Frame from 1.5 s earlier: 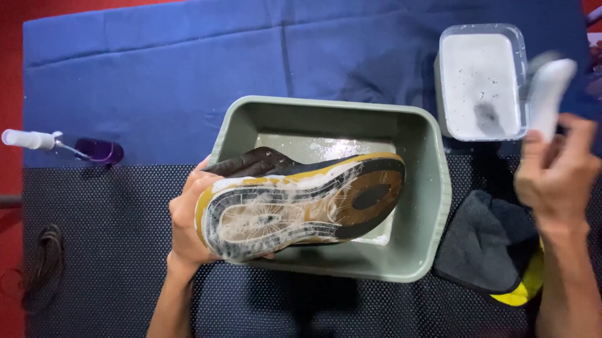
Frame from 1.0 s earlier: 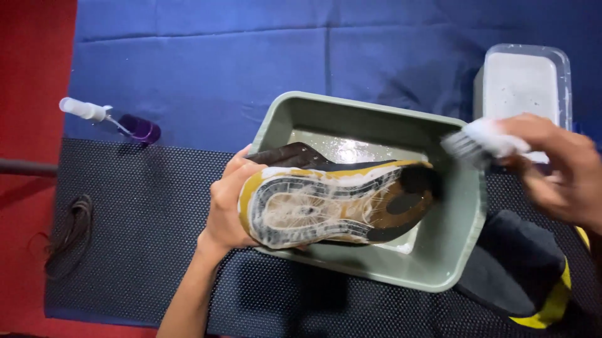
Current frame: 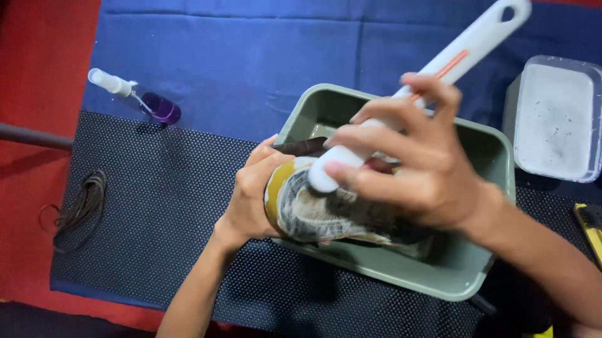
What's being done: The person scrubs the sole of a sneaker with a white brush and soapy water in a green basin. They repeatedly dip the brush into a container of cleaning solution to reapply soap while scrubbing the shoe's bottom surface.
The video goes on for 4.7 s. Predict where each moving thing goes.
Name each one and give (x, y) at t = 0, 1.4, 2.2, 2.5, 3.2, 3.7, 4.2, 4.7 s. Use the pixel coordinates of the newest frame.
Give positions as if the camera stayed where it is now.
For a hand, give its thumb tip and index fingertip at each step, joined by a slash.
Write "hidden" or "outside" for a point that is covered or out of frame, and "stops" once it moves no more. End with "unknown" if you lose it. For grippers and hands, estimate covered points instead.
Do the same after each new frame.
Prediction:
black and yellow sneaker: (340, 210) (312, 191) (315, 202) (312, 202) (342, 207) (343, 208) (340, 210) (324, 220)
white brush with orange stripe: (414, 94) (381, 98) (426, 106) (427, 125) (431, 116) (413, 124) (436, 112) (390, 84)
left hand: (310, 223)/(302, 167) (303, 209)/(300, 169) (307, 234)/(304, 166) (308, 226)/(303, 166) (310, 229)/(304, 169) (310, 222)/(303, 170) (311, 224)/(305, 169) (304, 215)/(304, 167)
right hand: (346, 157)/(333, 169) (297, 209)/(311, 219) (341, 180)/(354, 200) (343, 200)/(362, 216) (378, 183)/(354, 173) (345, 178)/(323, 161) (353, 174)/(338, 167) (307, 168)/(292, 177)

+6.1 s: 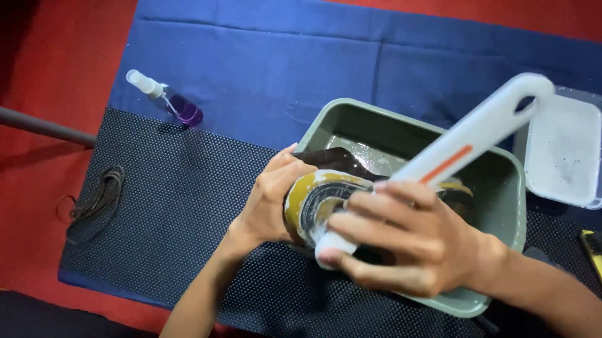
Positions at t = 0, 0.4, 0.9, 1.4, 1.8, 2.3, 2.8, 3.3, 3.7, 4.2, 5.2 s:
black and yellow sneaker: (337, 199) (318, 202) (332, 205) (328, 204) (337, 201) (338, 203) (337, 202) (312, 191) (319, 189) (328, 194) (357, 209)
white brush with orange stripe: (425, 174) (435, 130) (452, 126) (446, 135) (442, 152) (438, 155) (445, 155) (444, 123) (416, 151) (442, 147) (455, 157)
left hand: (321, 241)/(319, 178) (324, 232)/(323, 174) (329, 232)/(324, 173) (325, 234)/(323, 174) (327, 236)/(324, 172) (326, 236)/(325, 173) (326, 237)/(323, 173) (326, 230)/(323, 172) (321, 216)/(320, 179) (326, 229)/(321, 176) (331, 230)/(325, 180)
right hand: (343, 260)/(334, 258) (344, 202)/(340, 207) (357, 204)/(360, 210) (351, 214)/(360, 221) (367, 247)/(374, 243) (367, 252)/(374, 244) (362, 247)/(363, 244) (346, 205)/(325, 210) (329, 239)/(308, 240) (346, 239)/(336, 238) (370, 253)/(394, 248)

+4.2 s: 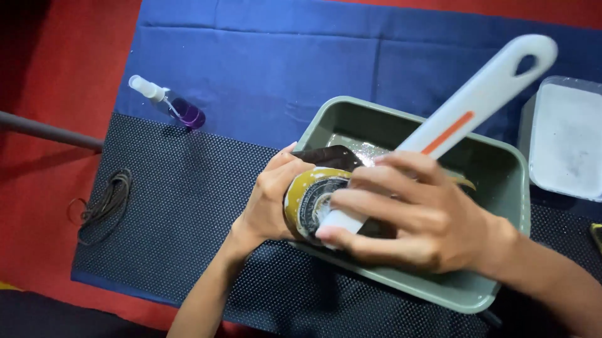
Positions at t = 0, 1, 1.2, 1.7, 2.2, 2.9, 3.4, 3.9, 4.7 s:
black and yellow sneaker: (325, 193) (354, 207) (357, 208) (364, 211) (366, 208) (362, 210) (350, 207) (346, 205) (337, 204)
white brush with orange stripe: (431, 143) (447, 152) (452, 138) (465, 131) (471, 129) (471, 134) (468, 135) (458, 148) (456, 136)
right hand: (340, 236)/(330, 236) (365, 250)/(388, 245) (378, 239)/(396, 230) (391, 228)/(398, 221) (401, 213)/(387, 209) (393, 218)/(385, 212) (388, 209)/(374, 206) (376, 235)/(370, 226) (368, 212)/(362, 206)

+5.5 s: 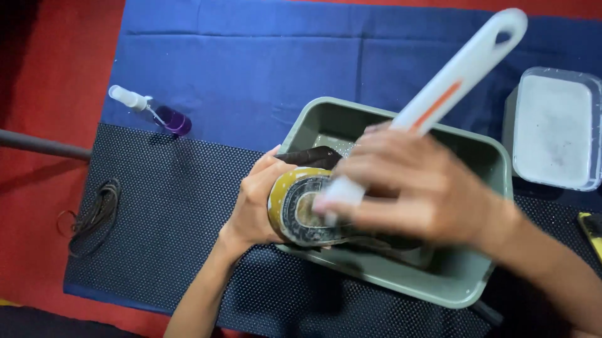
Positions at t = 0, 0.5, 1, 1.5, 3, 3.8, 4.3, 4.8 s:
black and yellow sneaker: (310, 199) (310, 196) (295, 193) (326, 200) (305, 186) (339, 201) (336, 201) (327, 197)
white brush with orange stripe: (419, 116) (398, 147) (360, 153) (422, 158) (376, 157) (438, 161) (440, 161) (418, 154)
left hand: (314, 225)/(308, 176) (312, 228)/(303, 177) (301, 215)/(302, 180) (311, 235)/(305, 172) (307, 221)/(305, 176) (316, 229)/(309, 176) stops
right hand: (341, 201)/(322, 199) (320, 252)/(309, 245) (285, 255)/(272, 253) (334, 262)/(346, 256) (291, 262)/(302, 249) (366, 259)/(339, 246) (348, 262)/(341, 248) (326, 251)/(323, 244)

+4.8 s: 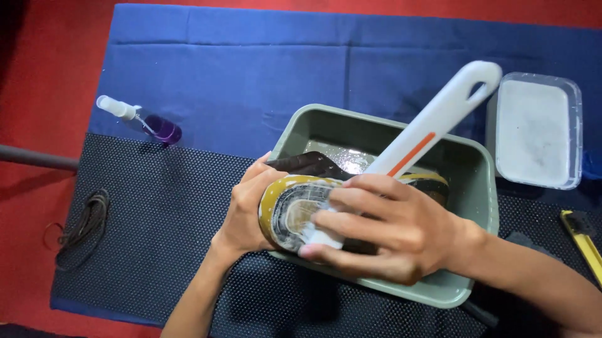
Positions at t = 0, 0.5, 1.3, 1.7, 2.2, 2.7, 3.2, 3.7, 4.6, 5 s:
black and yellow sneaker: (318, 202) (338, 212) (333, 209) (340, 214) (332, 213) (327, 215) (312, 209) (304, 202) (304, 240) (277, 192)
white brush with orange stripe: (403, 158) (431, 175) (425, 161) (429, 125) (429, 137) (428, 132) (416, 138) (399, 149) (357, 109) (349, 123)
left hand: (305, 232)/(296, 182) (306, 234)/(297, 184) (306, 230)/(296, 187) (306, 228)/(298, 185) (308, 229)/(298, 185) (307, 227)/(297, 185) (307, 231)/(298, 185) (305, 232)/(296, 183) (301, 224)/(296, 189) (292, 201)/(295, 180)
right hand: (317, 255)/(313, 248) (361, 254)/(346, 251) (358, 249)/(344, 247) (364, 197)/(352, 189) (371, 204)/(344, 199) (355, 205)/(343, 198) (341, 227)/(331, 216) (330, 235)/(316, 232) (282, 193)/(257, 202) (273, 220)/(252, 227)

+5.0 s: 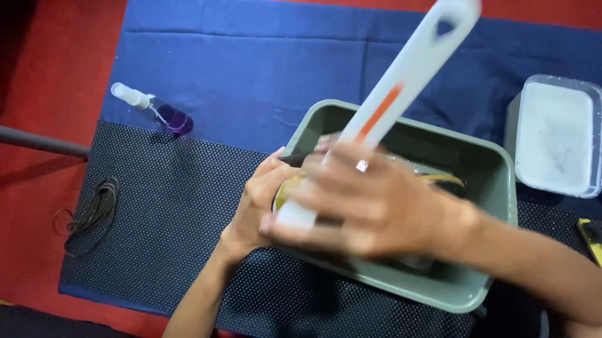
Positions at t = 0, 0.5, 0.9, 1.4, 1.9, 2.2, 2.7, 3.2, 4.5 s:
black and yellow sneaker: (290, 188) (348, 211) (351, 218) (354, 226) (356, 211) (339, 207) (350, 210) (306, 193) (317, 195)
white brush with orange stripe: (374, 120) (430, 113) (416, 98) (438, 109) (492, 148) (461, 162) (473, 149) (400, 144) (421, 154)
left hand: (305, 198)/(308, 177) (314, 234)/(311, 175) (317, 225)/(310, 179) (316, 220)/(311, 181) (320, 230)/(311, 180) (317, 225)/(308, 181) (319, 234)/(309, 181) (312, 217)/(310, 179) (316, 230)/(309, 178)
right hand: (290, 217)/(269, 223) (398, 180)/(348, 177) (349, 177)/(313, 177) (351, 186)/(326, 187) (403, 212)/(391, 199) (376, 250)/(347, 239) (390, 229)/(380, 222) (310, 247)/(303, 230) (337, 261)/(314, 247)

